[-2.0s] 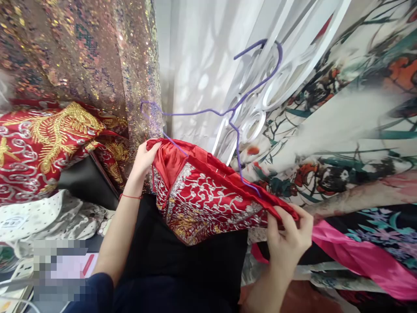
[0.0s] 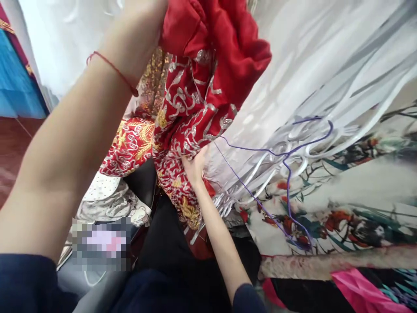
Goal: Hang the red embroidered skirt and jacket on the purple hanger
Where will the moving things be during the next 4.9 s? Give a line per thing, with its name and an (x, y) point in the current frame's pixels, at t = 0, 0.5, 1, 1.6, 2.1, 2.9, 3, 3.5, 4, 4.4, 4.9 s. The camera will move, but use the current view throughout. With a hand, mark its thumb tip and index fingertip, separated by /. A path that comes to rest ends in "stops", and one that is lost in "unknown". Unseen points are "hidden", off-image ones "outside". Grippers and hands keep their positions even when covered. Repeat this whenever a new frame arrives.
red embroidered skirt: (192, 113) (141, 98) (120, 151) (114, 150) (94, 150) (109, 144) (119, 139) (185, 222) (196, 255) (233, 242) (238, 230)
right hand: (183, 153)/(201, 139) (184, 91)/(184, 86) (126, 140)/(136, 121) (123, 138)/(139, 120) (109, 156)/(121, 122) (125, 88)/(126, 83) (149, 82)/(149, 83) (319, 240)/(304, 205) (247, 240)/(238, 223) (281, 277)/(268, 261) (291, 278)/(275, 274)

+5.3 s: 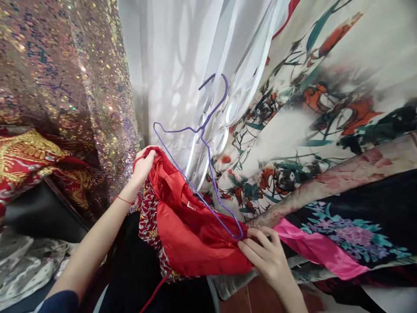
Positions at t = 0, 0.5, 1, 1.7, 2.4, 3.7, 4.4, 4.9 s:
red embroidered skirt: (186, 230) (193, 229) (191, 223) (181, 224) (181, 209) (175, 203) (172, 201) (176, 202)
left hand: (156, 153)/(160, 152) (152, 161)/(154, 161) (146, 182)/(148, 183) (144, 182)/(149, 182) (114, 126)/(116, 134) (131, 145)/(139, 143) (134, 143)/(134, 145) (132, 146)/(140, 146)
right hand: (246, 246)/(237, 244) (258, 237)/(250, 231) (255, 206)/(249, 204) (218, 174)/(215, 171) (219, 175)/(220, 181) (171, 148)/(173, 157) (143, 142)/(143, 139) (135, 149)/(140, 137)

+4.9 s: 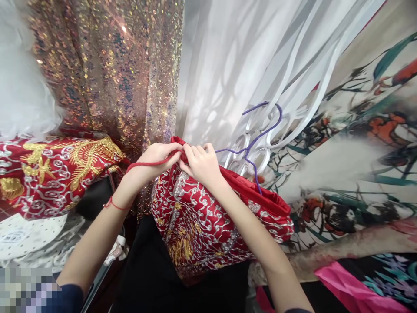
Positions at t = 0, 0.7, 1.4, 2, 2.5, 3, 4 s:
red embroidered skirt: (208, 213) (209, 217) (219, 216) (225, 213) (217, 213) (218, 209) (219, 210)
left hand: (179, 155)/(183, 155) (184, 122)/(192, 126) (197, 165)/(188, 168) (190, 149)/(186, 160) (196, 189)/(193, 165) (206, 166)/(192, 164) (209, 182)/(198, 170)
right hand: (179, 157)/(183, 147) (184, 157)/(185, 154) (277, 224)/(278, 215) (289, 191)/(290, 199) (278, 185)/(277, 187) stops

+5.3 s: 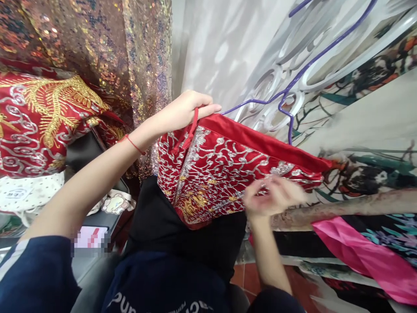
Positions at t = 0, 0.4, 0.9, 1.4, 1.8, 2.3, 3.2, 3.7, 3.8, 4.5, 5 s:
red embroidered skirt: (225, 165) (228, 170) (227, 170) (230, 170) (230, 168) (233, 168) (234, 169) stops
left hand: (223, 108)/(201, 120) (224, 118)/(204, 133) (223, 120)/(201, 133) (224, 121)/(200, 132) (227, 121)/(200, 134) (224, 122)/(200, 134) (223, 120)/(200, 134) (224, 119)/(199, 133) (222, 119)/(199, 133) (222, 121)/(201, 136) (220, 117)/(200, 134)
right hand: (247, 176)/(248, 174) (177, 177)/(179, 180) (180, 170)/(179, 173) (181, 180)/(179, 185) (183, 176)/(180, 180) (188, 175)/(177, 180) (187, 175)/(176, 179) (182, 185)/(178, 191) (180, 190)/(179, 194) (188, 186)/(181, 188) (186, 182)/(181, 186)

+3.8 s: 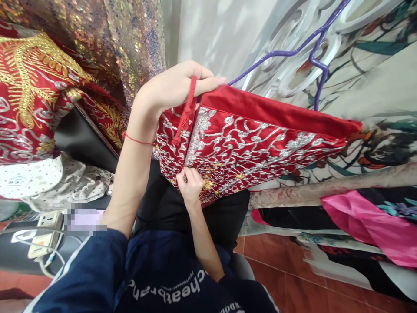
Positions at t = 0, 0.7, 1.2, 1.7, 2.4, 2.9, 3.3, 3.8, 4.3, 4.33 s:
left hand: (228, 80)/(200, 102) (229, 82)/(202, 105) (226, 78)/(201, 104) (230, 83)/(202, 103) (231, 83)/(207, 107) (230, 84)/(208, 109) (229, 85)/(205, 105) stops
right hand: (182, 172)/(181, 175) (190, 168)/(183, 170) (187, 162)/(183, 168) (187, 166)/(185, 171) (187, 165)/(184, 168) (188, 164)/(184, 174) (186, 167)/(182, 172) (187, 163)/(182, 170) stops

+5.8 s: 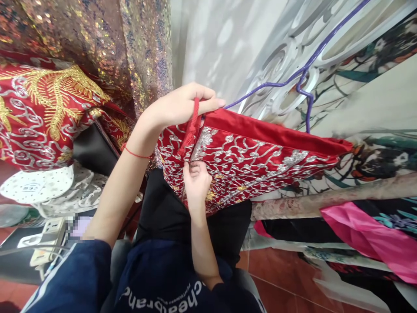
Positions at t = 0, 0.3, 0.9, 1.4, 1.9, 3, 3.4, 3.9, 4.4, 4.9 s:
red embroidered skirt: (238, 161) (237, 161) (235, 159) (234, 156) (233, 157) (236, 160) (238, 164) (237, 154) (234, 152) (234, 150)
left hand: (221, 99)/(199, 111) (226, 103)/(204, 117) (221, 58)/(214, 80) (181, 89)/(177, 99) (179, 175)/(179, 176) (187, 168)/(185, 174) (188, 169)/(183, 176) (173, 167)/(184, 171) (191, 174)/(195, 172) (192, 178)/(194, 178)
right hand: (186, 163)/(190, 167) (186, 164)/(189, 166) (184, 169)/(184, 178) (184, 169)/(183, 178) (181, 168)/(178, 173) (194, 104)/(192, 119) (181, 90)/(176, 85) (188, 205)/(177, 205) (202, 191)/(194, 195) (199, 171)/(194, 176)

